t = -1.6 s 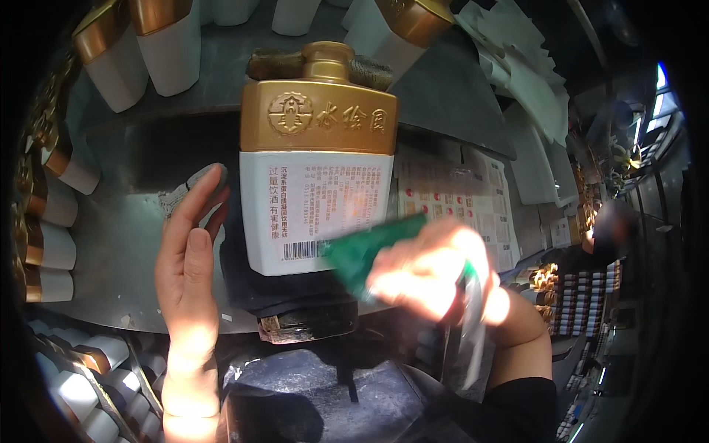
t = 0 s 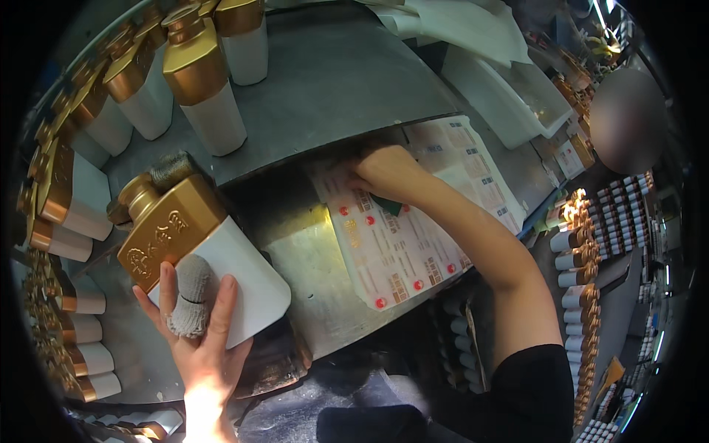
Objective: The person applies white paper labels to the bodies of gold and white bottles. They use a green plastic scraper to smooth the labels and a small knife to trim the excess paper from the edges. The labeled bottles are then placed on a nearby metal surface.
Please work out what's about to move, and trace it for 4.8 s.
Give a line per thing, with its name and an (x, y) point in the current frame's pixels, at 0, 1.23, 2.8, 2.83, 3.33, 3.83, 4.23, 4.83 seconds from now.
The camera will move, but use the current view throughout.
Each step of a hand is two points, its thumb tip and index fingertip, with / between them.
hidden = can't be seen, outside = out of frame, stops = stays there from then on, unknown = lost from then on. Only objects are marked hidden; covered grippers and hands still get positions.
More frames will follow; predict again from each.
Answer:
gold and white bottle: (205, 255) (159, 280) (172, 282) (170, 283) (171, 279) (162, 285) stops
green plastic scraper: (388, 204) (257, 360) hidden hidden hidden hidden (293, 362) (295, 362)
thin metal knife blade: hidden (257, 224) (273, 335) (273, 335) (272, 336) (354, 326) (315, 307) (270, 281)
front label with red logo: hidden (184, 309) (197, 304) stops
left hand: (237, 332)/(226, 288) (189, 325)/(125, 258) (183, 325)/(190, 288) (185, 325)/(193, 289) (191, 327)/(201, 290) (162, 326)/(133, 275) (187, 331)/(127, 264) (183, 332)/(132, 262)
right hand: (354, 183)/(358, 172) (229, 295)/(229, 262) (262, 378)/(242, 354) (262, 378)/(241, 356) (259, 378)/(236, 359) (280, 368)/(267, 347) (236, 309)/(260, 288) (236, 304)/(260, 288)

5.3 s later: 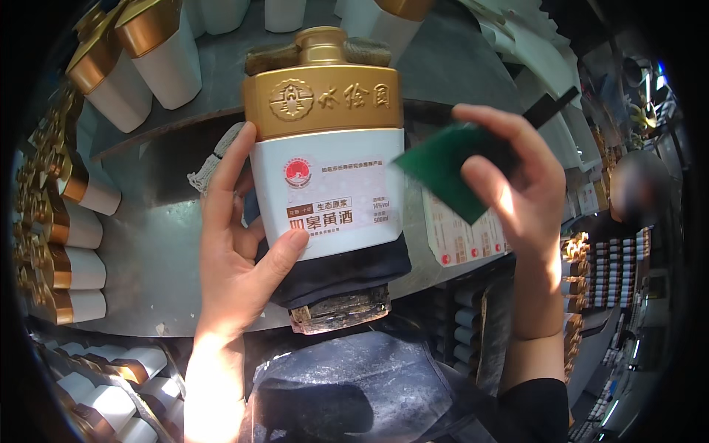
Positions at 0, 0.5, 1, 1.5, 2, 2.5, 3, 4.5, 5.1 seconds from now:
green plastic scraper: (449, 168) (340, 164) (366, 306) (372, 213) (273, 253) (389, 328) (531, 283) (529, 286) (449, 333)
thin metal knife blade: (545, 111) (514, 135) (473, 322) (472, 273) (242, 333) (412, 314) (522, 214) (523, 139) (499, 145)
narrow neck label strip: hidden hidden hidden hidden hidden hidden hidden (442, 230) (364, 239)
left hand: (312, 234)/(250, 133) (253, 245)/(232, 140) (258, 216)/(234, 150) (188, 227)/(192, 182) (151, 254)/(174, 205) (167, 256)/(190, 177) (262, 274)/(259, 229) (282, 249)/(315, 186) (328, 252)/(308, 246)
right hand: (464, 166)/(456, 118) (394, 196)/(371, 173) (392, 281)/(383, 269) (398, 228)/(394, 208) (325, 249)/(318, 232) (410, 322)/(402, 308) (511, 232)/(491, 237) (480, 213)/(450, 220) (393, 251)/(399, 233)

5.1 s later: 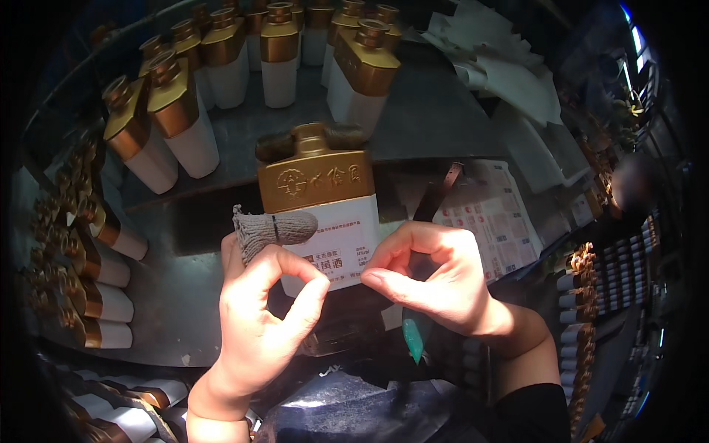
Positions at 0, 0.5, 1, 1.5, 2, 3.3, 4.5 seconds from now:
gold and white bottle: (319, 210) (319, 210) (319, 210) (318, 216) (318, 218) (328, 202) (549, 287)
green plastic scraper: (413, 338) (385, 208) (387, 204) (385, 203) (387, 205) (481, 242) (569, 327)
thin metal knife blade: (438, 197) (383, 86) (372, 90) (366, 88) (359, 90) (487, 163) hidden
front label with red logo: (332, 248) (332, 248) (332, 248) (332, 248) (332, 248) (332, 248) (521, 287)
narrow neck label strip: (346, 276) (311, 145) (310, 149) (314, 152) (311, 153) (316, 143) hidden
left hand: (322, 286)/(308, 283) (289, 147)/(275, 148) (284, 142)/(268, 134) (304, 158)/(293, 141) (301, 164)/(292, 144) (272, 162)/(280, 149) (418, 194)/(416, 166)
right hand: (366, 283)/(369, 270) (332, 145)/(337, 148) (332, 148)/(341, 152) (331, 146)/(340, 152) (335, 144)/(344, 146) (449, 192)/(453, 192) (586, 273)/(569, 280)

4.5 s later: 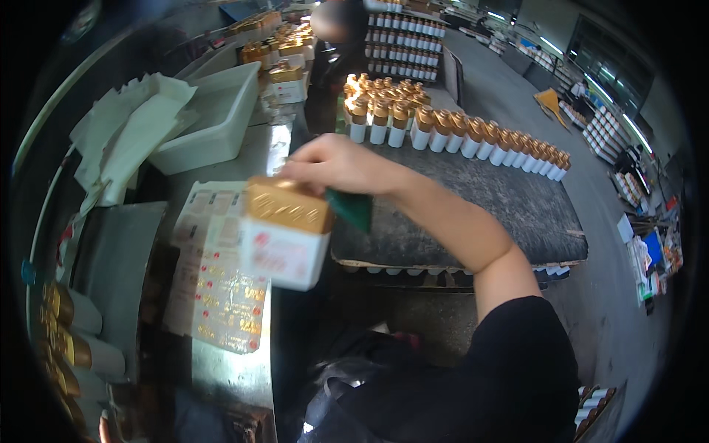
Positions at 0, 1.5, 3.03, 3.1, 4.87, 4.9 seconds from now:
gold and white bottle: hidden hidden outside outside (157, 433) (157, 433)
green plastic scraper: (351, 208) hidden (223, 208) (215, 211) (201, 414) (200, 413)
thin metal knife blade: hidden (267, 131) (191, 189) (183, 190) (128, 368) (127, 367)
right hand: (279, 177)/(291, 192) (269, 122)/(262, 131) (198, 214)/(191, 207) (193, 219)/(187, 212) (176, 419)/(166, 390) (175, 418)/(165, 389)

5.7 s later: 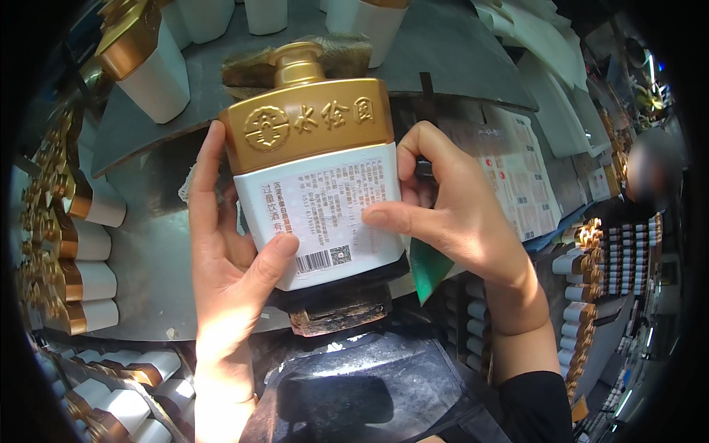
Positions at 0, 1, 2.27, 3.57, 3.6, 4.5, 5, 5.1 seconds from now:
gold and white bottle: (315, 175) (313, 176) (326, 176) (326, 176) (326, 176) (320, 153) (280, 179) (280, 179)
green plastic scraper: (428, 269) (420, 267) (372, 304) (351, 274) (363, 325) (515, 241) (507, 161) (507, 159)
thin metal knife blade: (427, 102) (425, 101) (521, 321) (454, 321) (435, 360) (523, 176) (529, 161) (529, 158)
left hand: (305, 234)/(219, 129) (297, 233)/(215, 133) (206, 247)/(218, 176) (240, 268)/(212, 189) (263, 276)/(205, 184) (325, 250)/(331, 197) (164, 218)/(148, 195) (161, 216)/(145, 197)
right hand: (369, 217)/(412, 183) (367, 210)/(411, 183) (420, 267)/(409, 269) (401, 277)/(390, 278) (394, 318)/(385, 319) (505, 198)/(497, 187) (487, 142)/(481, 128) (485, 145)/(480, 128)

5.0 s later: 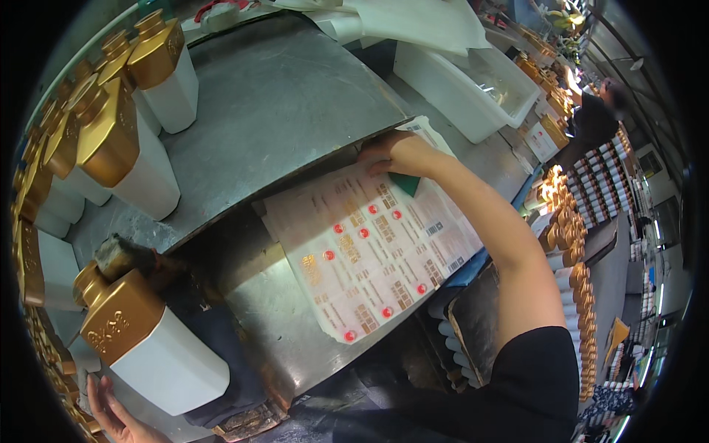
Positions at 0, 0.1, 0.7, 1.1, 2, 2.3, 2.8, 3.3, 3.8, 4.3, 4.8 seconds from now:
gold and white bottle: (153, 341) (153, 341) (152, 341) (163, 324) (172, 317) (167, 316) (160, 313) stops
green plastic scraper: (405, 183) (405, 181) (434, 223) outside (257, 403) (264, 410) (281, 402) (278, 401) (275, 401) (276, 401) hidden
thin metal knife blade: (412, 192) (413, 187) (420, 160) (165, 317) (195, 263) (201, 273) (255, 378) stops
front label with red logo: hidden hidden hidden (154, 388) (173, 363) (174, 364) (173, 362) (171, 359) (176, 358) stops
left hand: (105, 392)/(94, 374) (103, 391)/(93, 375) (183, 407)/(109, 359) (211, 427)/(118, 344) (165, 374)/(141, 338) (170, 379)/(145, 345) (162, 380)/(144, 349) (168, 376)/(168, 349) (169, 374)/(177, 348) (168, 372)/(176, 343) (169, 374)/(172, 344)
right hand: (374, 174)/(362, 160) (372, 178)/(362, 160) (418, 187)/(422, 182) (178, 395)/(172, 366) (208, 366)/(181, 280) (214, 373)/(182, 286) (264, 418)/(234, 404) (252, 412)/(228, 398) (261, 417)/(235, 406) (258, 415)/(235, 405) (254, 416)/(235, 409)

